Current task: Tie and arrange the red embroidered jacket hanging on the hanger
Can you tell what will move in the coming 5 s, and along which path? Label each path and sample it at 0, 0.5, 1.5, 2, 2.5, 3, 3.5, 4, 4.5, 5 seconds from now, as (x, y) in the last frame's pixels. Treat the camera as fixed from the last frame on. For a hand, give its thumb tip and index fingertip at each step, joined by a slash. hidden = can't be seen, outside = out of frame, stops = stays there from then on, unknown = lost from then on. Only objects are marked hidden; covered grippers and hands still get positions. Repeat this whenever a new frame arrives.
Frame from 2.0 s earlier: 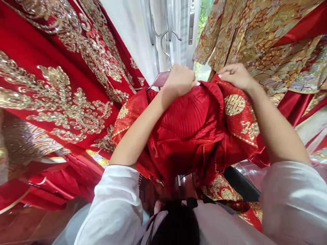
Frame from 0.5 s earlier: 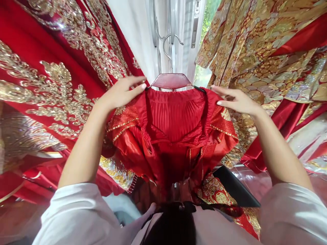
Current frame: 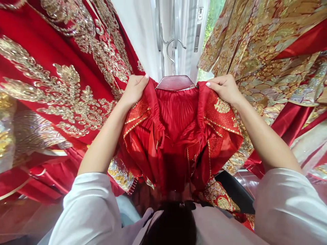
red embroidered jacket: (178, 132) (178, 134) (179, 137) (181, 137) (180, 137) (180, 138) (181, 127) (181, 128) (178, 129) (181, 128)
maroon hanger with metal hook: (176, 83) (176, 83) (172, 83) (173, 84) (174, 84) (175, 83) (175, 83) (175, 83) (166, 82) (166, 83)
left hand: (154, 74)/(141, 90) (153, 89)/(142, 98) (132, 122)/(137, 116) (130, 113)/(128, 114) (132, 104)/(137, 108) (152, 84)/(140, 96) (148, 74)/(139, 89) (161, 83)/(161, 80) (198, 84)/(189, 93) (199, 85)/(190, 89)
right hand: (204, 84)/(204, 90) (201, 85)/(213, 95) (176, 90)/(185, 88) (176, 90)/(185, 88) (177, 90)/(184, 89) (200, 90)/(209, 97) (197, 78)/(200, 84) (214, 88)/(215, 83) (211, 89)/(219, 100) (215, 54)/(228, 67)

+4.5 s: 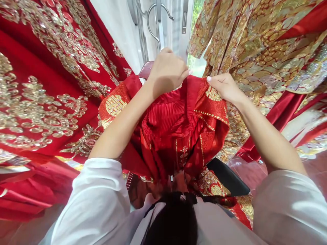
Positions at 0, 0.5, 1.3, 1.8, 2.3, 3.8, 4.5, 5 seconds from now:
red embroidered jacket: (169, 127) (172, 125) (171, 131) (167, 128) (168, 129) (170, 123) (170, 120) (173, 122)
maroon hanger with metal hook: (149, 70) (149, 71) (161, 71) stops
left hand: (188, 72)/(179, 83) (189, 73)/(180, 78) (181, 67)/(184, 67) (132, 74)/(122, 89) (148, 112)/(139, 100) (175, 172)/(177, 173) (173, 173)/(176, 170) (174, 176)/(175, 174)
right hand: (203, 78)/(212, 91) (207, 32)/(223, 50) (205, 78)/(200, 84) (190, 74)/(188, 81) (193, 110)/(187, 107) (172, 168)/(172, 171) (174, 163)/(174, 161) (171, 165)/(173, 170)

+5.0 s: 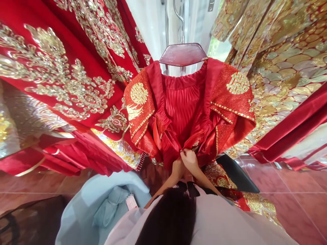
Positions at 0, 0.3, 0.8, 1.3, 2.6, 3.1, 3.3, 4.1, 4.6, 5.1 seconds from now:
red embroidered jacket: (186, 112) (188, 112) (187, 112) (188, 112) (187, 111) (186, 111) (186, 112) (183, 117) (196, 111) (192, 114)
left hand: (182, 162)/(183, 161) (181, 160)/(182, 160) (180, 153)/(175, 153) (175, 143)/(176, 144) (180, 136)/(180, 138) (179, 138)/(179, 139) (178, 137)/(178, 139) (142, 130)/(146, 128) (156, 132)/(156, 134) (155, 72)/(150, 80)
right hand: (181, 151)/(182, 156) (180, 147)/(179, 151) (179, 142)/(178, 147) (175, 142)/(177, 149) (183, 122)/(182, 125) (180, 121)/(177, 126) (178, 123)/(176, 129) (182, 109)/(181, 111) (182, 121)/(181, 121) (184, 125)/(178, 122)

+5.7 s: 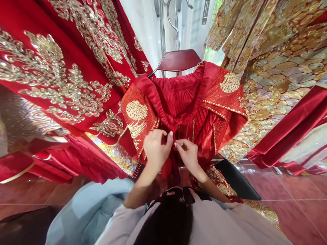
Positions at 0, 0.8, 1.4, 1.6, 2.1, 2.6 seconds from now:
left hand: (169, 129)/(166, 134) (152, 130)/(157, 139) (176, 149)/(176, 156) (161, 146)/(166, 145) (171, 134)/(166, 137) (164, 138)/(165, 139)
right hand: (176, 143)/(174, 145) (173, 146)/(174, 154) (170, 145)/(171, 149) stops

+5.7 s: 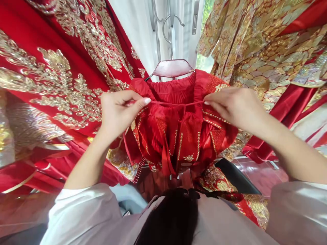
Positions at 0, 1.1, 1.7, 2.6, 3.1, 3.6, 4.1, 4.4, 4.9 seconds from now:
red embroidered jacket: (179, 122) (173, 119) (178, 124) (178, 133) (177, 130) (179, 124) stops
left hand: (150, 100)/(146, 108) (128, 91)/(123, 89) (166, 111)/(164, 111) (150, 82)/(142, 81) (148, 81)/(146, 82) (168, 93)/(166, 98) (155, 97)/(155, 100) (155, 86)/(154, 91) (139, 84)/(141, 87)
right hand: (211, 100)/(209, 102) (217, 93)/(219, 98) (179, 102)/(176, 105) (193, 86)/(194, 83) (170, 90)/(168, 92) (172, 90)/(168, 94) (184, 92)/(185, 94) (181, 86)/(184, 90) (212, 84)/(212, 74)

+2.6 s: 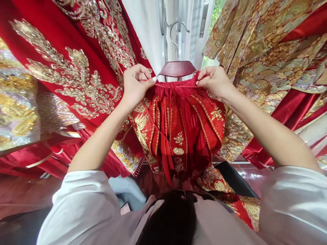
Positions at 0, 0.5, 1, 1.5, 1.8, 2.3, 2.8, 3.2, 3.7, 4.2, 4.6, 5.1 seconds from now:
red embroidered jacket: (179, 129) (178, 126) (180, 121) (179, 122) (180, 120) (179, 120) (180, 119) (182, 121) (182, 121) (181, 117) (179, 121) (180, 118)
left hand: (156, 80)/(149, 79) (154, 79)/(153, 79) (171, 91)/(169, 96) (160, 95)/(159, 97) (160, 84)/(159, 89) (146, 81)/(148, 84) (150, 68)/(150, 78) (152, 82)/(147, 87) (141, 78)/(149, 91) (151, 67)/(147, 81) (145, 82)/(137, 94) (141, 76)/(146, 89)
right hand: (196, 86)/(197, 83) (174, 88)/(172, 90) (175, 88)/(172, 92) (187, 91)/(188, 93) (184, 85)/(186, 89) (213, 85)/(215, 76) (222, 78)/(225, 87) (212, 80)/(213, 84) (208, 80)/(213, 87) (209, 68)/(211, 78) (210, 82)/(212, 85) (213, 81)/(211, 81)

